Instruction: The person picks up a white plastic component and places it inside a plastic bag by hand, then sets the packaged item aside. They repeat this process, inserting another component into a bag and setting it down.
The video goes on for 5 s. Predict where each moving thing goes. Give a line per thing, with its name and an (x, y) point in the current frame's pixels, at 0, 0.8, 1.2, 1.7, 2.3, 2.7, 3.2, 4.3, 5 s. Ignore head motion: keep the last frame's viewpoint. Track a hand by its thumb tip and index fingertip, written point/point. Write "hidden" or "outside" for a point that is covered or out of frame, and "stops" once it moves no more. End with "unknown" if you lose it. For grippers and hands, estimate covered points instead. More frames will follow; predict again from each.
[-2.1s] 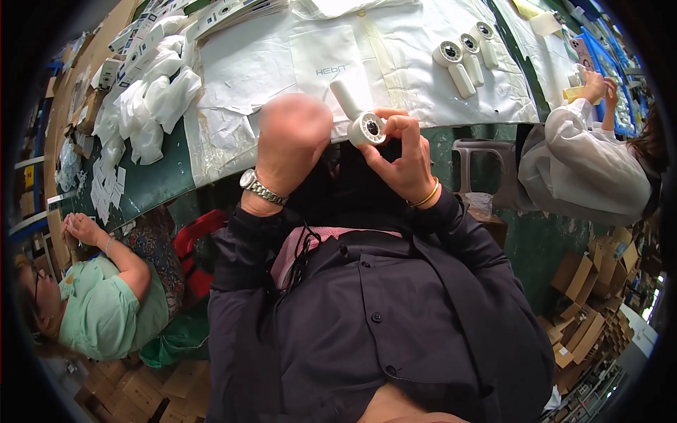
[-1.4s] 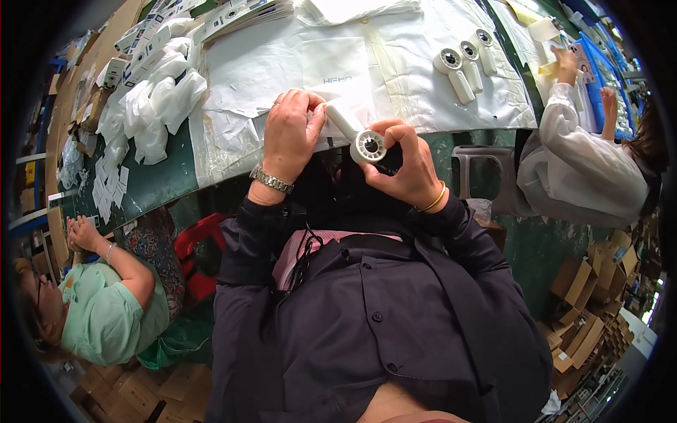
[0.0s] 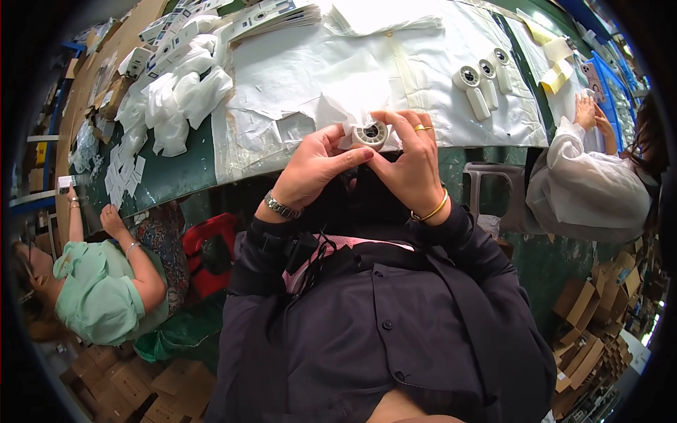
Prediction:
white handheld mini fan: (366, 128) (351, 124) (353, 113) (346, 110) stops
translucent white plastic bag: (353, 104) (351, 102) (350, 108) (354, 112) (352, 117) (354, 119) (358, 123) (355, 121) (348, 127)
left hand: (365, 147)/(370, 134) (352, 160)/(364, 171) (355, 168)/(366, 179) (334, 161)/(338, 169) (357, 177)/(357, 184) (319, 201)/(320, 202) (265, 199)/(263, 201) (340, 155)/(342, 171) (316, 160)/(317, 178)
right hand: (371, 144)/(379, 112) (356, 147)/(374, 106) (371, 117)/(362, 89) (389, 149)/(392, 128) (389, 162)/(390, 150) (388, 167)/(389, 169) (401, 163)/(400, 154) (345, 172)/(349, 164) (489, 153)/(482, 151)

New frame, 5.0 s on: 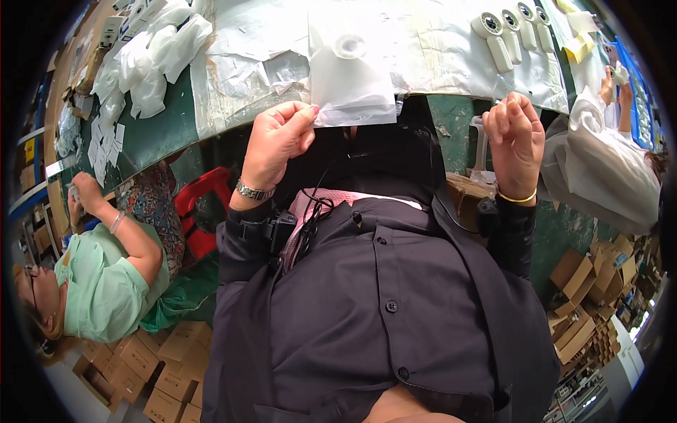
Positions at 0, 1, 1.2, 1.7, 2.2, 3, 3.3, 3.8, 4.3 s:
white handheld mini fan: (348, 44) (348, 44) (348, 44) (352, 42) (359, 38) (360, 41) (339, 31) (355, 31) (176, 69)
translucent white plastic bag: (351, 66) (352, 71) (352, 71) (351, 70) (355, 58) (353, 57) (337, 46) (369, 41) (195, 66)
left hand: (314, 103)/(314, 123) (289, 118)/(287, 92) (299, 115)/(305, 89) (326, 101)/(334, 89) (334, 65)/(323, 74) (332, 62)/(319, 76) (347, 55)/(310, 56) (380, 66)/(349, 35) (205, 74)/(172, 81)
right hand: (515, 110)/(507, 107) (494, 152)/(500, 148) (488, 131)/(494, 126) (382, 94)/(372, 81) (384, 56)/(388, 66) (377, 56)/(388, 60) (387, 49)/(393, 39) (395, 51)/(400, 42) (394, 50)/(396, 43)

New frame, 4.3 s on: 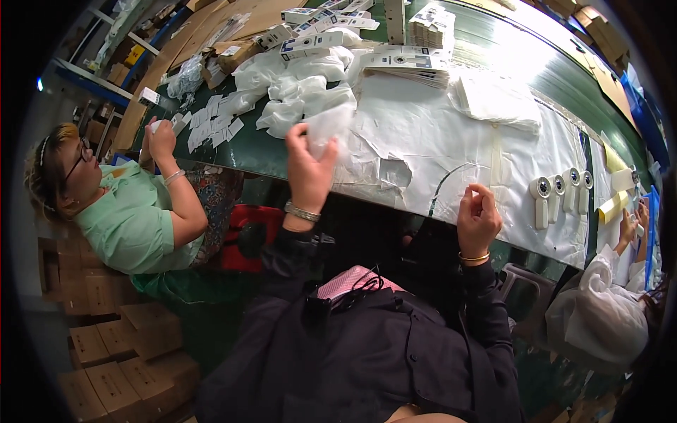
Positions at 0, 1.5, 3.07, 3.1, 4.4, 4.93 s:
translucent white plastic bag: hidden hidden hidden hidden (411, 80) (428, 172)
thin bunch of white plastic bags: hidden hidden (453, 85) (457, 86) (411, 80) (428, 172)
left hand: (335, 140)/(308, 126) (399, 146)/(388, 147) (436, 76)/(440, 78) (438, 78)/(441, 80) (400, 46)/(407, 49) (418, 122)/(423, 119)
right hand: (468, 190)/(472, 186) (505, 197)/(510, 194) (477, 192)/(482, 191) (477, 192)/(482, 190) (498, 173)/(507, 159) (446, 192)/(453, 177)

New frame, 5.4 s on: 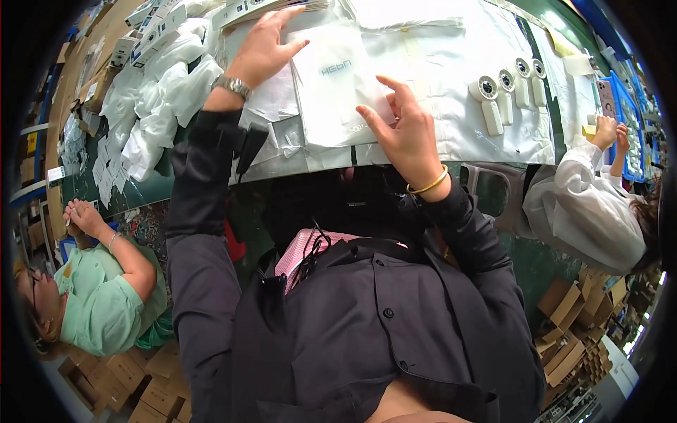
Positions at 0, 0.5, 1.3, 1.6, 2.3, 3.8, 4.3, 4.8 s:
white handheld mini fan: (488, 100) (488, 100) (488, 100) (488, 100) (439, 106) (368, 134) (365, 153) (358, 129)
translucent white plastic bag: (335, 85) (335, 87) (335, 87) (335, 87) (335, 87) (340, 86) (343, 89) (350, 97)
left hand: (304, 37)/(307, 9) (317, 129)/(310, 97) (320, 130)/(310, 108) (300, 128)/(293, 134) (302, 122)/(293, 133) (337, 117)/(333, 115) (333, 107)/(329, 105) (349, 123)/(348, 116)
right hand: (366, 107)/(375, 85) (372, 136)/(371, 119) (459, 102)/(474, 87) (457, 92)/(493, 81) (399, 121)/(422, 96) (365, 159)/(394, 141) (365, 177)/(391, 157) (348, 151)/(370, 112)

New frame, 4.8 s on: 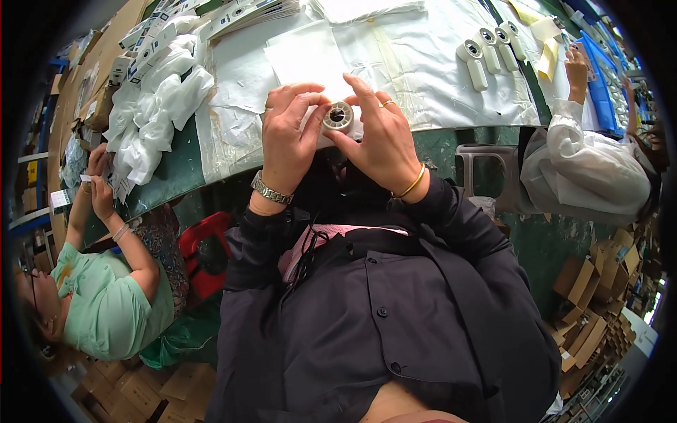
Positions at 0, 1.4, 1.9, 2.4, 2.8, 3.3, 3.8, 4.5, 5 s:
white handheld mini fan: (334, 109) (320, 102) (316, 91) (306, 81) (293, 94) stops
translucent white plastic bag: (326, 85) (313, 91) (313, 90) (312, 94) (313, 100) stops
left hand: (327, 106)/(325, 100) (328, 143)/(324, 153) (321, 146)/(320, 155) (299, 147)/(306, 156) (293, 150)/(298, 163) (290, 146)/(298, 163) (293, 144)/(304, 162) stops
right hand: (330, 134)/(344, 93) (328, 115)/(331, 90) (338, 95)/(333, 77) (353, 129)/(352, 112) (350, 137)/(352, 126) (299, 159)/(304, 153) (300, 160)/(305, 152) (301, 158)/(307, 149) (305, 164)/(313, 157)

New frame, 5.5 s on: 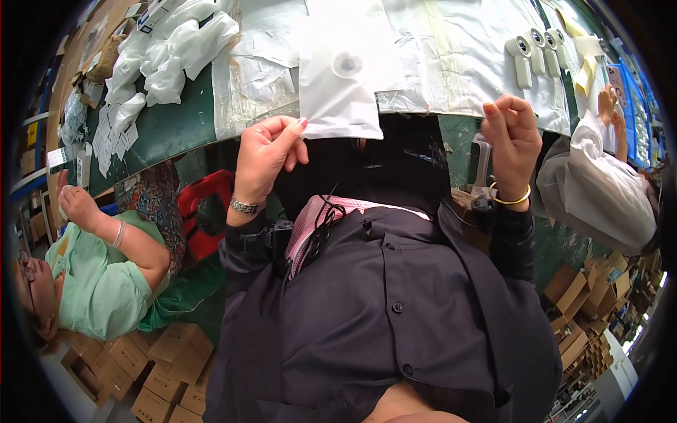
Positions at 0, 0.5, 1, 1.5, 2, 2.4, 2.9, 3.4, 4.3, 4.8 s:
white handheld mini fan: (346, 59) (346, 59) (346, 54) (346, 53) (348, 57) (341, 44) (348, 45) (347, 40) (299, 26) (155, 119)
translucent white plastic bag: (341, 80) (336, 87) (343, 68) (340, 70) (337, 70) (334, 57) (351, 51) (347, 48) (307, 30) (160, 118)
left hand: (300, 116)/(306, 133) (302, 120)/(309, 106) (316, 90)/(311, 96) (320, 77)/(309, 91) (319, 80)/(305, 91) (350, 79)/(306, 75) (365, 74)/(317, 34) (371, 74)/(315, 13) (318, 57)/(286, 37) (163, 116)/(155, 119)
right hand: (477, 115)/(484, 107) (384, 125)/(375, 108) (371, 84)/(377, 88) (371, 68)/(381, 84) (367, 76)/(386, 90) (371, 75)/(388, 87) (377, 76)/(379, 73) (391, 68)/(382, 53) (389, 67)/(381, 56) (386, 66)/(379, 57)

